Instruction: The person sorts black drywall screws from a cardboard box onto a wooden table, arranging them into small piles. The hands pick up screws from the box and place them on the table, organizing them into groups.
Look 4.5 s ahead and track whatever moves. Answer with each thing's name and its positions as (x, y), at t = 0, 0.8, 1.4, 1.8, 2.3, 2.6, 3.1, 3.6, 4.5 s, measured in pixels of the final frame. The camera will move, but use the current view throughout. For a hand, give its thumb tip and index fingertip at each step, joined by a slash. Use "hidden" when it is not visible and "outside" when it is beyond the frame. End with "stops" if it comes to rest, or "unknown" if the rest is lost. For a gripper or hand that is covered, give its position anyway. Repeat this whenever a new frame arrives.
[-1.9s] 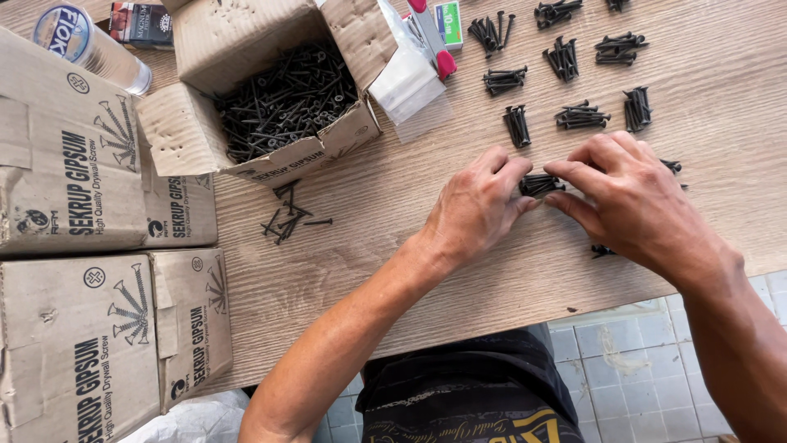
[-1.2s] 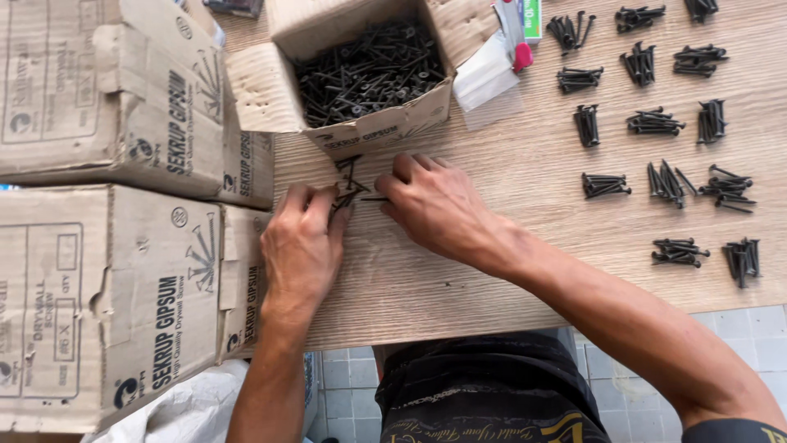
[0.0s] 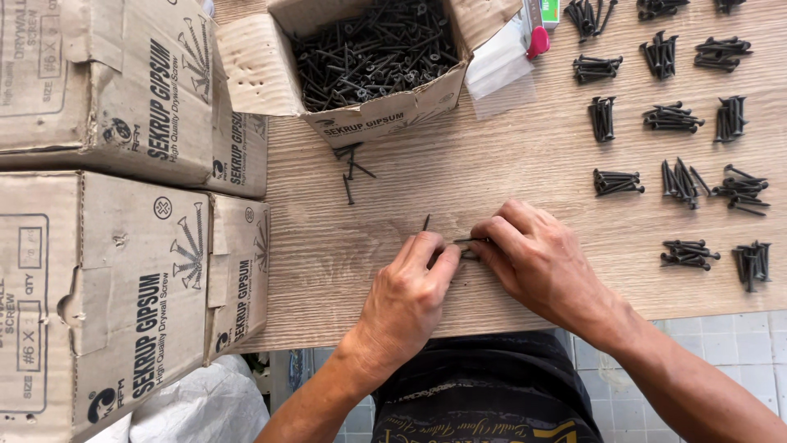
bunch of black screws: (453, 250) (437, 281) (436, 271) (443, 270) (442, 270) (442, 270) (443, 269) (434, 272) (430, 271)
left hand: (450, 257)/(454, 257) (409, 289)/(435, 285) (410, 276)/(432, 270) (407, 278)/(432, 274) (406, 283)/(431, 276) (404, 284)/(430, 276) (404, 280)/(432, 274) (398, 283)/(422, 277) (393, 283)/(418, 277)
right hand: (475, 241)/(480, 236) (449, 233)/(427, 232) (445, 267)/(431, 258) (388, 188)/(374, 163) (364, 184)/(364, 162) (394, 200)/(390, 184) (433, 204)/(428, 198) (427, 230)/(419, 200) (414, 215)/(410, 200)

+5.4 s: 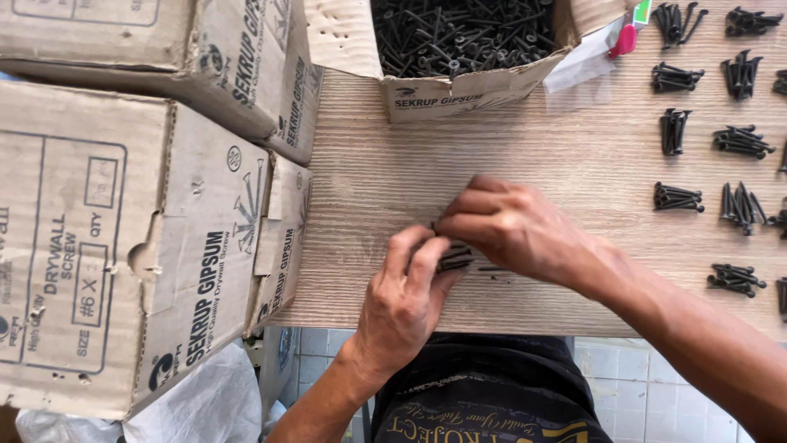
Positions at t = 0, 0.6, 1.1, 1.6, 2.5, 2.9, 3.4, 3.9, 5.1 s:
bunch of black screws: (453, 256) (467, 246) (467, 259) (618, 272) (678, 264) (676, 257) (673, 256) hidden (700, 275)
left hand: (459, 266)/(444, 239) (460, 257)/(463, 242) (465, 270)/(470, 254) (584, 263)/(618, 256) (649, 264)/(700, 246) (644, 248)/(689, 232) (630, 242)/(644, 228) (481, 94)/(442, 34) (450, 106)/(394, 32)
right hand: (449, 236)/(438, 232) (494, 270)/(496, 276) (479, 256)/(467, 246) (611, 278)/(622, 260) (654, 271)/(687, 255) (650, 270)/(686, 255) (654, 262)/(686, 254) (668, 230)/(707, 202) (408, 77)/(403, 33)

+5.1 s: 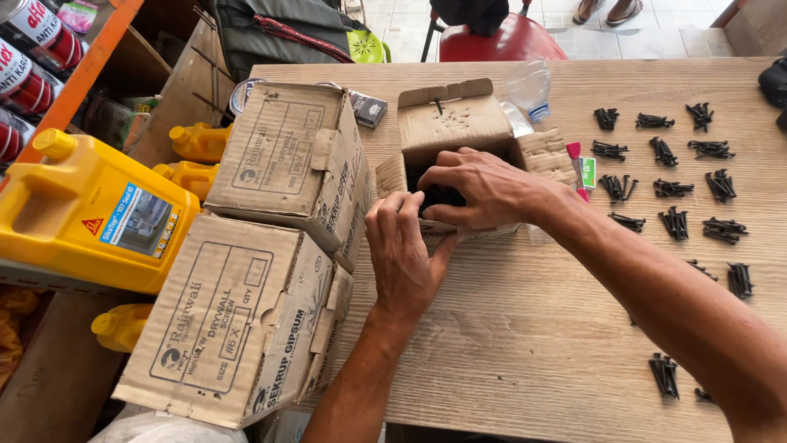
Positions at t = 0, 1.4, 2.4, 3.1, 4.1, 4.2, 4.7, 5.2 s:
handful of black screws: hidden hidden hidden hidden hidden (448, 192) (481, 146) (503, 133)
left hand: (459, 238)/(422, 194) (459, 237)/(428, 223) (459, 241)/(427, 225) (457, 239)/(426, 225) stops
right hand: (430, 219)/(427, 192) (442, 219)/(457, 211) (443, 197)/(469, 201) (436, 208)/(450, 198) (431, 200)/(453, 201) (431, 193)/(455, 198) (451, 137)/(467, 163) (469, 118)/(492, 155)

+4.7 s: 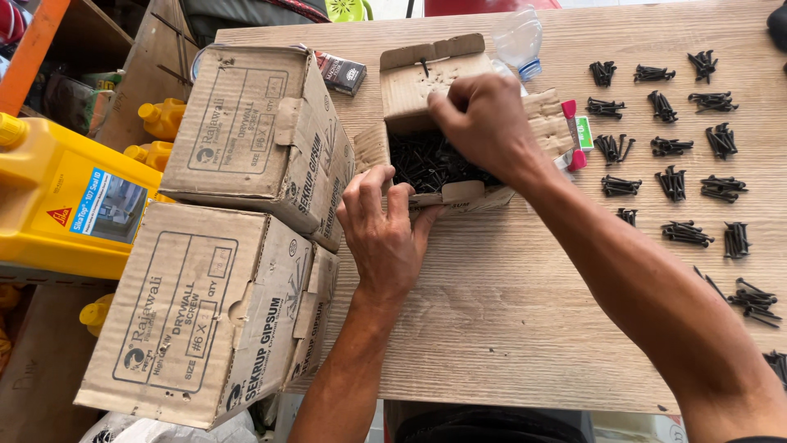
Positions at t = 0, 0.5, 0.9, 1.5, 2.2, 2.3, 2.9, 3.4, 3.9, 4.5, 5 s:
handful of black screws: (465, 108) (487, 92) (486, 261) (497, 280) (482, 280) (478, 279) (469, 282) stops
small bunch of black screws: hidden hidden hidden hidden (528, 315) (531, 317) (548, 319) (538, 335) (536, 334) (534, 339) (526, 339)
left hand: (444, 206)/(407, 193) (447, 202)/(407, 191) (447, 212)/(414, 187) (484, 264)/(478, 233) (485, 302)/(490, 282) (481, 301)/(484, 281) (534, 315)/(534, 318) (528, 334)/(533, 336) (516, 336)/(524, 345) (517, 337)/(530, 326) (511, 345)/(523, 344)
right hand: (431, 99)/(449, 128) (448, 76)/(475, 118) (471, 243)/(492, 261) (491, 254)/(485, 251) (547, 320)/(539, 316) (546, 322)/(540, 318) (560, 270)/(560, 268) (546, 342)/(529, 328) (511, 287)/(500, 282) (538, 337)/(519, 328) (491, 304)/(491, 295)

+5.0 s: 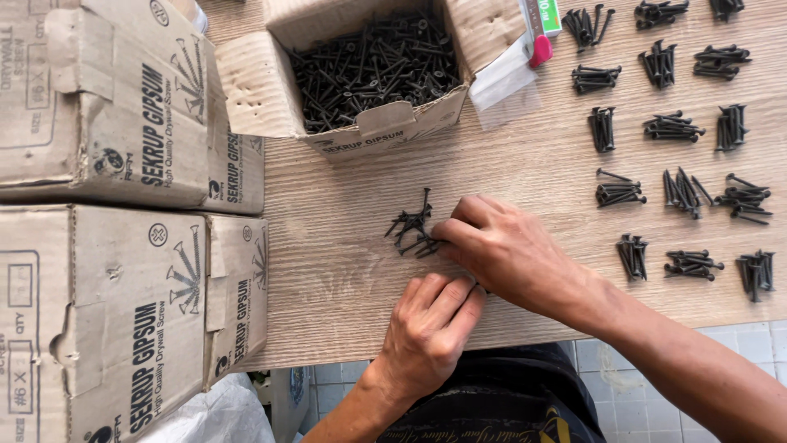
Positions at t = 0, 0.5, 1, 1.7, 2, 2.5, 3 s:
few black screws: hidden (493, 236) (493, 222) (495, 226) (487, 224) (498, 230) (477, 264)
right hand: (445, 247)/(443, 237) (512, 236)/(513, 234) (489, 229)/(497, 213) (504, 221)/(508, 216) (492, 223)/(505, 220) (512, 227)/(517, 219) (494, 266)/(481, 254)

